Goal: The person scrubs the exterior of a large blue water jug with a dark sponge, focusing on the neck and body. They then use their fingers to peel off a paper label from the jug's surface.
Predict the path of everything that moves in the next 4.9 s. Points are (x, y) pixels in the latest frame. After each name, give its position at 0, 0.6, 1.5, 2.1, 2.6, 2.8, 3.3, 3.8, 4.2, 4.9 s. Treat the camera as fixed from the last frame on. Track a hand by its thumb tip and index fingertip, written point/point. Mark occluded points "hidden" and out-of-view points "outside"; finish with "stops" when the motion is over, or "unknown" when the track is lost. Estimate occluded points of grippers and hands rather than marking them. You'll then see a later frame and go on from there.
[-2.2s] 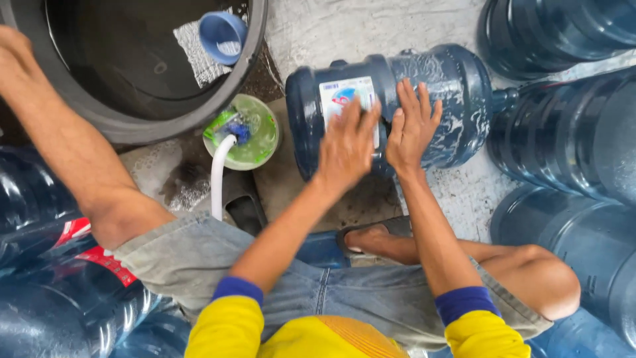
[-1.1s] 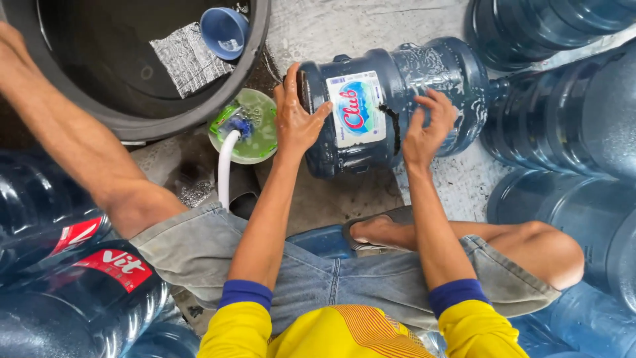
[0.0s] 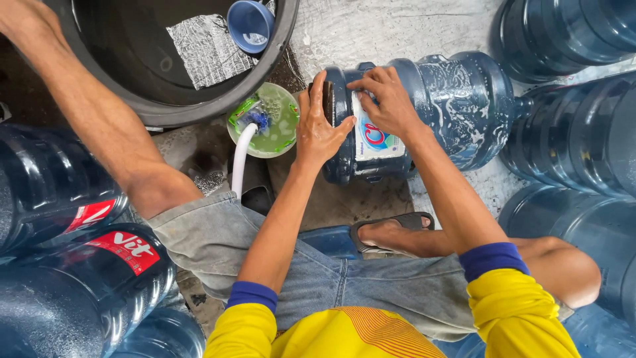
small dark sponge: (329, 100) (329, 95) (327, 86) (325, 83) (327, 83) (327, 85) stops
left hand: (352, 120)/(323, 73) (348, 108)/(319, 62) (350, 99)/(322, 57) (348, 97)/(318, 54) (349, 98)/(318, 55) (349, 102)/(319, 58) stops
right hand: (363, 91)/(351, 84) (371, 97)/(373, 97) (376, 93)/(368, 82) (387, 123)/(385, 124) (368, 106)/(378, 114) (396, 64)/(388, 47) (360, 92)/(349, 87) (354, 90)/(353, 88) (370, 85)/(369, 81) (429, 47)/(466, 22)

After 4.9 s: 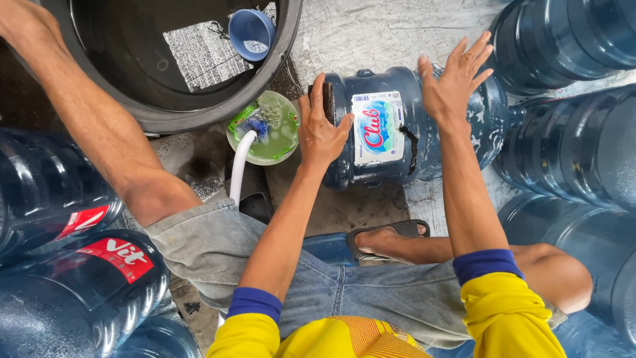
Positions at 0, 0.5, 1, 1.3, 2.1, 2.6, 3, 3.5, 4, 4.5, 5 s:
right hand: (429, 61)/(464, 38) (402, 92)/(429, 40) (359, 155)/(368, 102) (358, 154)/(364, 103) (360, 147)/(365, 106) (357, 150)/(364, 107) (354, 156)/(362, 109) (358, 161)/(361, 142) (362, 151)/(367, 155) (370, 151)/(375, 147) (362, 149)/(367, 155)

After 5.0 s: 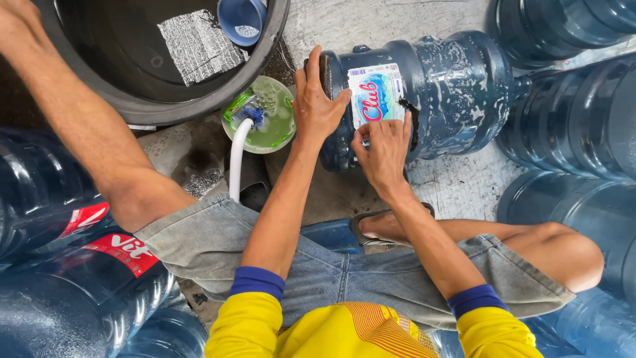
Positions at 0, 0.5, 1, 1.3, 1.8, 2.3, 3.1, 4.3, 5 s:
small dark sponge: (326, 74) (325, 73) (324, 72) (324, 73) (324, 70) (324, 72) (324, 73) (324, 73) (342, 76)
left hand: (349, 91)/(319, 47) (349, 90)/(318, 46) (349, 88)/(316, 44) (349, 89)/(316, 45) (348, 86)/(315, 42) (347, 89)/(315, 44) (347, 90)/(315, 46) (348, 90)/(315, 46) (346, 97)/(348, 46)
right hand: (360, 132)/(366, 137) (377, 131)/(381, 136) (427, 118)/(425, 120) (474, 123)/(526, 89) (355, 127)/(358, 119) (357, 123)/(361, 125) (361, 129)/(363, 124) (407, 109)/(408, 85) (367, 147)/(402, 132)

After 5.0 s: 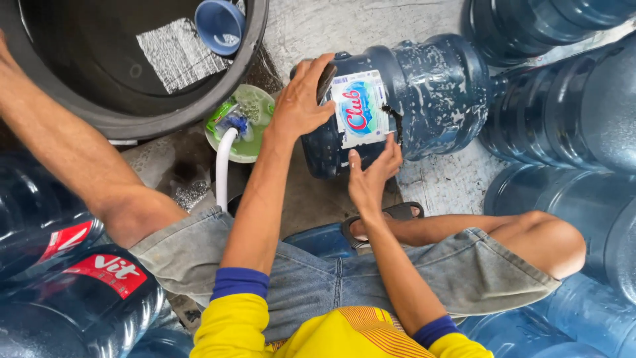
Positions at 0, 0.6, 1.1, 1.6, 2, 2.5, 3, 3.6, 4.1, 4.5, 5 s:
large blue water jug with Club label: (394, 105) (366, 72) (349, 70) stops
small dark sponge: (326, 82) (326, 140) (322, 144) (320, 144) (323, 143) (322, 144) (323, 144) (325, 146) (355, 151) stops
left hand: (331, 102)/(330, 51) (339, 148)/(327, 115) (334, 149)/(319, 119) (334, 150)/(318, 117) (336, 149)/(319, 117) (336, 150)/(320, 118) (336, 149)/(319, 117) (338, 151)/(321, 120) (369, 165)/(366, 130) stops
right hand: (355, 150)/(389, 134) (391, 112)/(404, 94) (385, 110)/(387, 89) (386, 108)/(387, 88) (386, 102)/(382, 90) (388, 101)/(381, 91) (388, 100)/(380, 90) (383, 88)/(384, 86) (387, 91)/(384, 91) (387, 96)/(380, 90) (386, 98)/(378, 91)

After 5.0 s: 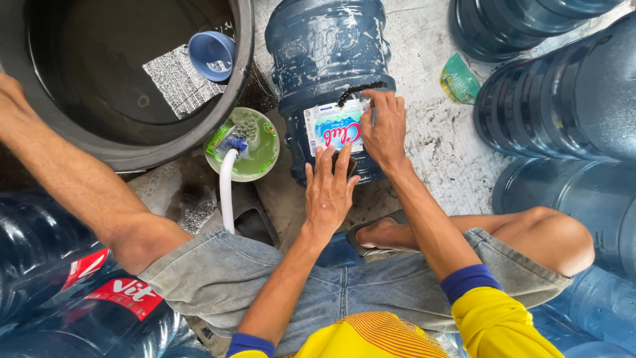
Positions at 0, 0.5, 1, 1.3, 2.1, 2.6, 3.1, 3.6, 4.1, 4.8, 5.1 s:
large blue water jug with Club label: (333, 85) (334, 85) (332, 85) (333, 85) (334, 84) (333, 83) (332, 83) (337, 85) (346, 83) stops
left hand: (359, 177)/(351, 144) (358, 177)/(350, 144) (358, 177)/(348, 143) (358, 176)/(347, 143) (359, 177)/(348, 144) (358, 176)/(347, 143) (357, 175)/(347, 143) (374, 178)/(379, 156) (385, 172)/(398, 156) (389, 173)/(401, 157) (391, 172)/(402, 156)
right hand: (372, 109)/(363, 103) (368, 111)/(357, 101) (371, 108)/(375, 107) (373, 106)/(367, 97) (374, 110)/(365, 105) (375, 111)/(369, 103) (376, 112)/(369, 109) (354, 106)/(354, 103) (352, 109)/(347, 102) (357, 108)/(355, 106) (359, 108)/(349, 102)

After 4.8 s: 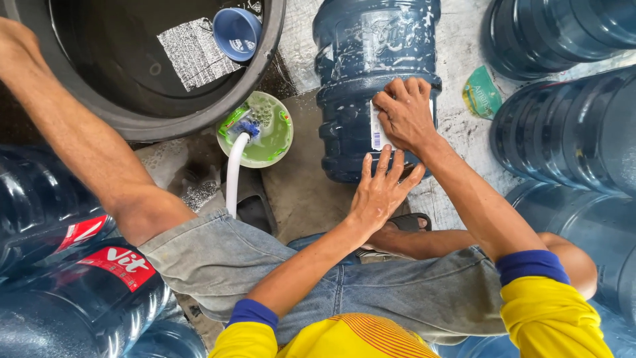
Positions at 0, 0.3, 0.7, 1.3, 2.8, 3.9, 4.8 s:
left hand: (405, 178)/(422, 164) (407, 178)/(422, 163) (404, 179)/(421, 165) (401, 179)/(421, 164) (382, 180)/(378, 154) stops
right hand: (382, 108)/(380, 105) (383, 109)/(374, 101) (383, 110)/(378, 105) (388, 111)/(386, 109) (399, 136)/(402, 121) (382, 149)/(404, 130) (435, 126)/(418, 133)

